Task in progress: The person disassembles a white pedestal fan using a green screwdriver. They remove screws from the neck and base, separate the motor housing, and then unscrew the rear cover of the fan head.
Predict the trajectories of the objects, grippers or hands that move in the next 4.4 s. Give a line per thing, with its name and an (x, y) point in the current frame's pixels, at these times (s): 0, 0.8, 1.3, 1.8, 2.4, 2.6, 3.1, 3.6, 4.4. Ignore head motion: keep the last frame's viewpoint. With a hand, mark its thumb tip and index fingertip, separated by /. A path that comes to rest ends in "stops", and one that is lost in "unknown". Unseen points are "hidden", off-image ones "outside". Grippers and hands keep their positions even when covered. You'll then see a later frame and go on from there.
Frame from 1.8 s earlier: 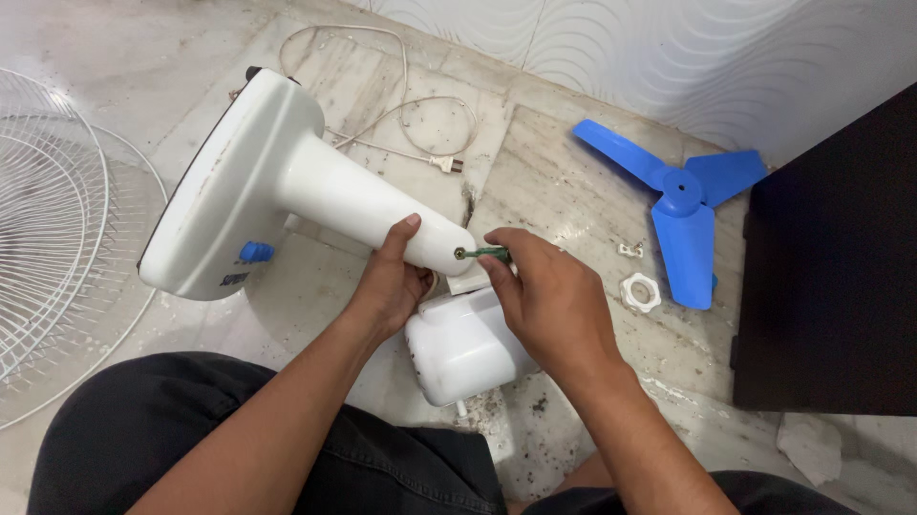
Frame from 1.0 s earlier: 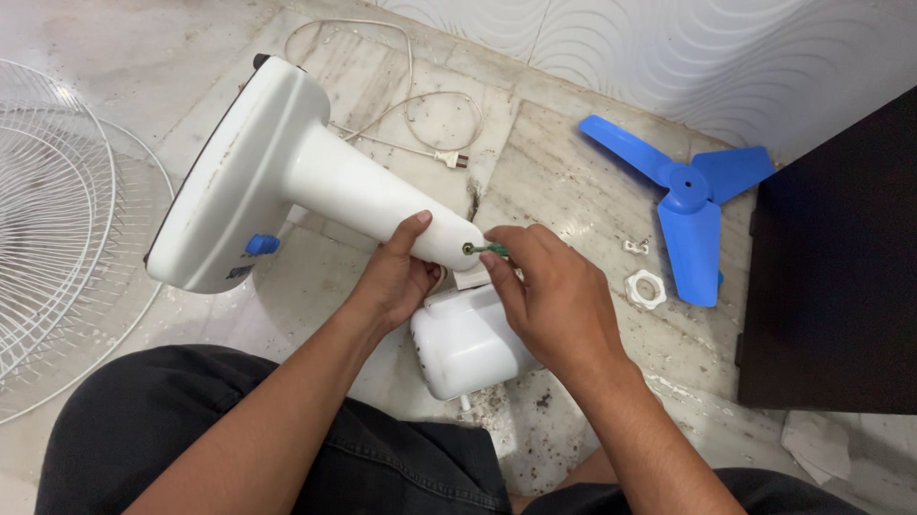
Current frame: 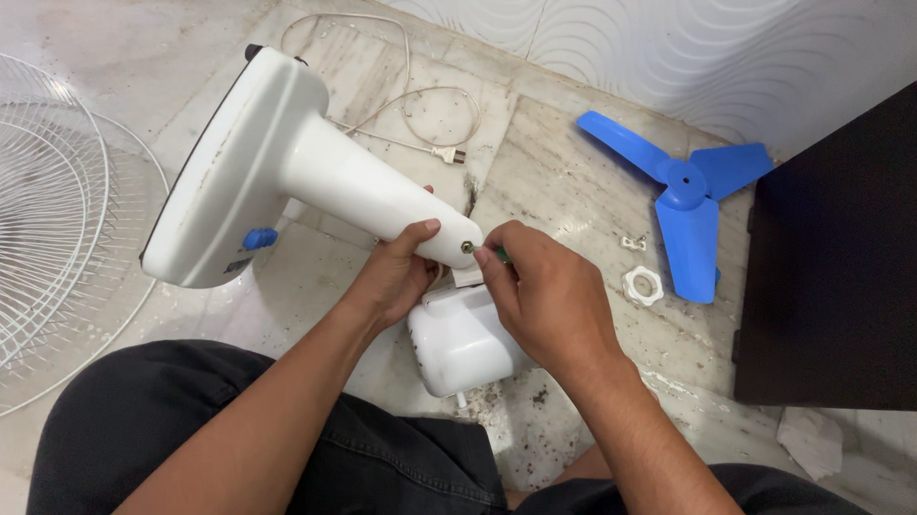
white fan stand with motor housing: (328, 170) (331, 163) (322, 181) (330, 190) (330, 193) (330, 189) (336, 188) stops
green screwdriver: (500, 253) (504, 248) (521, 279) (517, 283) (515, 277) (511, 274) (508, 272) (508, 263) (508, 261)
left hand: (434, 226)/(429, 190) (434, 224)/(438, 200) (435, 233)/(442, 224) (437, 236)/(443, 230) (437, 237)/(441, 230) (438, 235)/(442, 228) (440, 235)/(446, 227) stops
right hand: (485, 256)/(494, 251) (503, 261)/(501, 229) (520, 296)/(519, 266) (524, 298)/(520, 281) (519, 285)/(527, 259) (506, 287)/(519, 263) (510, 284)/(511, 256) (512, 279)/(514, 252) (502, 257)/(503, 234)

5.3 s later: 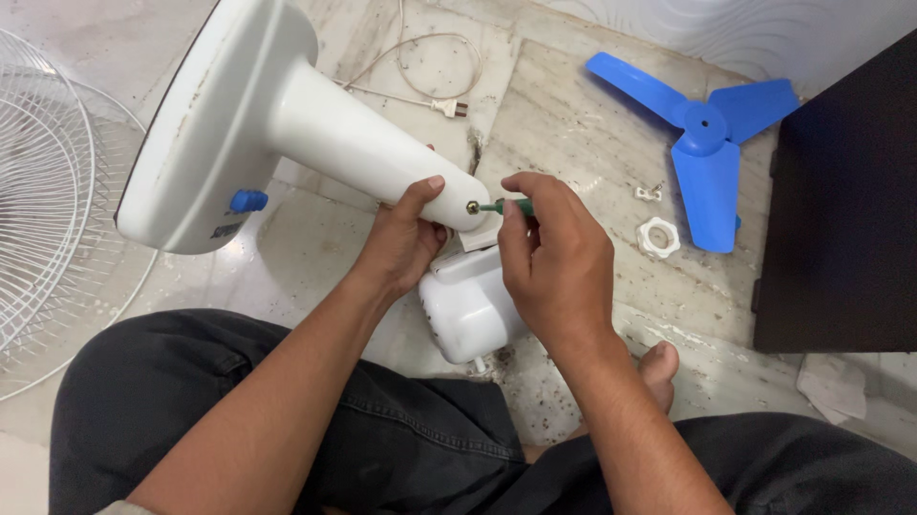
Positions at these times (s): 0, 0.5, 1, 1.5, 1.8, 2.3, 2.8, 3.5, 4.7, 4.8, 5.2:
green screwdriver: (510, 207) (516, 213) (511, 210) (505, 213) (504, 216) (497, 213) stops
left hand: (436, 181)/(434, 151) (435, 180)/(429, 149) (433, 177)/(429, 149) (435, 178)/(443, 170) (436, 176)/(435, 151) (438, 177)/(440, 154) (437, 177)/(434, 150) (436, 178)/(452, 173) stops
right hand: (506, 208)/(511, 184) (508, 210)/(516, 179) (500, 216)/(509, 179) (501, 227)/(506, 187) (495, 218)/(499, 190) (495, 227)/(491, 197) (494, 225)/(482, 184) (478, 225)/(478, 183) (485, 224)/(496, 181) (487, 222)/(495, 184) (491, 222)/(497, 190)

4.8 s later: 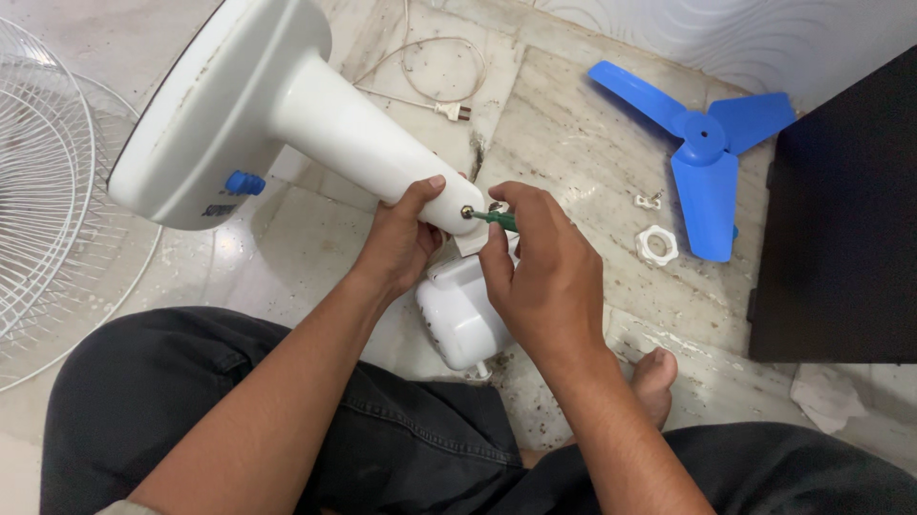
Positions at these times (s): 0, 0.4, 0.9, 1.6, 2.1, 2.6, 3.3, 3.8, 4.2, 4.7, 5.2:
white fan stand with motor housing: (322, 119) (322, 117) (322, 119) (322, 114) (324, 114) (321, 119) (323, 117) (314, 123) (314, 145) (320, 127) (322, 123)
green screwdriver: (500, 219) (498, 220) (502, 217) (498, 222) (515, 216) (513, 218) (491, 223) (387, 328) (404, 339) (529, 202) (531, 201)
left hand: (437, 182)/(447, 175) (438, 182)/(450, 178) (437, 182)/(443, 177) (437, 179)/(440, 177) (438, 181)/(439, 172) (436, 181)/(448, 173) (439, 180)/(453, 173) (433, 178)/(431, 189) (425, 175)/(430, 186) (437, 178)/(429, 174) (443, 178)/(434, 175)
right hand: (489, 228)/(498, 190) (493, 228)/(500, 196) (508, 230)/(502, 186) (483, 231)/(492, 190) (491, 213)/(508, 179) (503, 220)/(513, 190) (484, 237)/(500, 191) (420, 307)/(405, 271) (416, 306)/(418, 281) (504, 201)/(515, 196) (516, 196)/(513, 194)

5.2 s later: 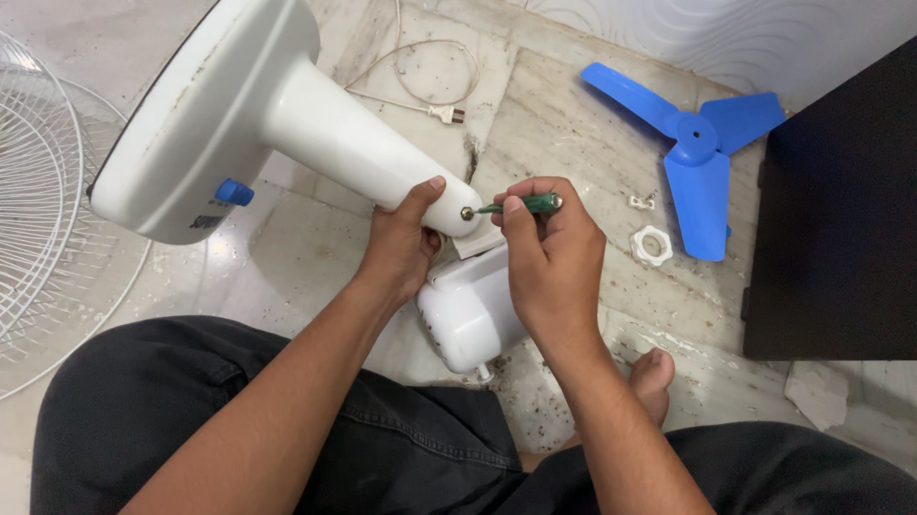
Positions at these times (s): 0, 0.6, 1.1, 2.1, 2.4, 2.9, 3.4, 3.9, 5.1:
white fan stand with motor housing: (315, 127) (316, 125) (314, 125) (315, 119) (317, 117) (315, 123) (318, 118) (320, 117) (353, 104)
green screwdriver: (527, 205) (516, 211) (508, 207) (516, 213) (512, 218) (509, 213) (529, 213) (523, 211) (562, 177)
metal pivot bolt: (467, 213) (467, 214) (466, 215) (469, 215) (469, 218) (466, 216) (466, 215) (468, 214) (490, 237)
left hand: (438, 182)/(429, 179) (440, 183)/(432, 181) (438, 182)/(431, 177) (442, 185)/(434, 177) (441, 184)/(434, 176) (438, 186)/(434, 180) (439, 186)/(432, 177) (441, 184)/(434, 176) (478, 207)/(459, 132)
right hand: (512, 199)/(509, 197) (508, 217)/(520, 198) (507, 219)/(511, 193) (494, 219)/(519, 185) (512, 213)/(516, 191) (510, 216)/(515, 202) (536, 199)/(538, 185) (526, 201)/(527, 184) (572, 182)/(559, 173)

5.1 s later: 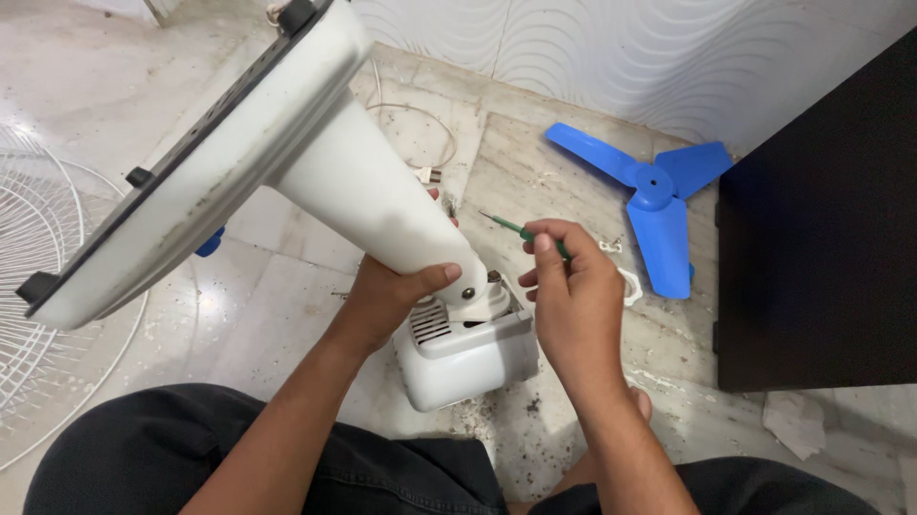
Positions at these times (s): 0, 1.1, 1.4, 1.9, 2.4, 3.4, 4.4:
green screwdriver: (530, 236) (483, 279) stops
left hand: (455, 267)/(435, 198) (454, 263)/(437, 202) (453, 265)/(436, 205) (453, 266)/(436, 205) (453, 267)/(436, 208) (454, 268)/(436, 212) (450, 260)/(441, 223)
right hand: (539, 241)/(528, 232) (457, 297)/(478, 264) (465, 298)/(481, 267) (458, 309)/(474, 269) (463, 301)/(473, 269) stops

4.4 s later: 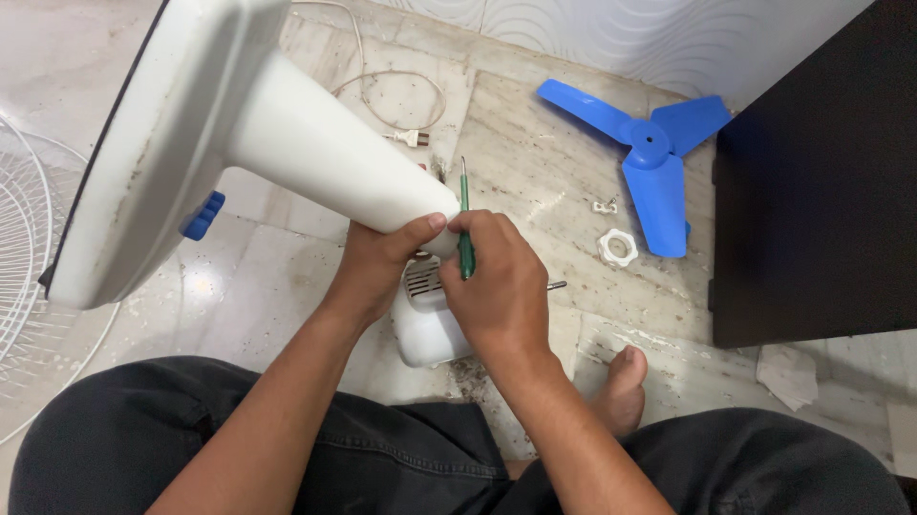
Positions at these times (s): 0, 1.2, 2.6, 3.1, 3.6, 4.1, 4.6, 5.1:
white fan stand with motor housing: (294, 132) (244, 145) (296, 151) (303, 150) (301, 156) (295, 145) (290, 151) (336, 147)
green screwdriver: (466, 233) (490, 228) (671, 188) (626, 193) (625, 169) (567, 241) (512, 237) (519, 236)
metal pivot bolt: hidden (453, 238) (645, 197) (617, 208) stops
left hand: (436, 219)/(426, 181) (372, 178)/(379, 167) (377, 187)/(377, 186) (370, 184)/(374, 184) (371, 179)/(370, 179) (400, 200)/(371, 186) (395, 215)/(339, 193) (384, 225)/(314, 172)
right hand: (452, 255)/(458, 224) (466, 237)/(478, 212) (647, 196)/(661, 180) (616, 203)/(620, 190) (616, 169)/(618, 158) (543, 249)/(544, 230) (505, 257)/(501, 233) (508, 255)/(502, 228)

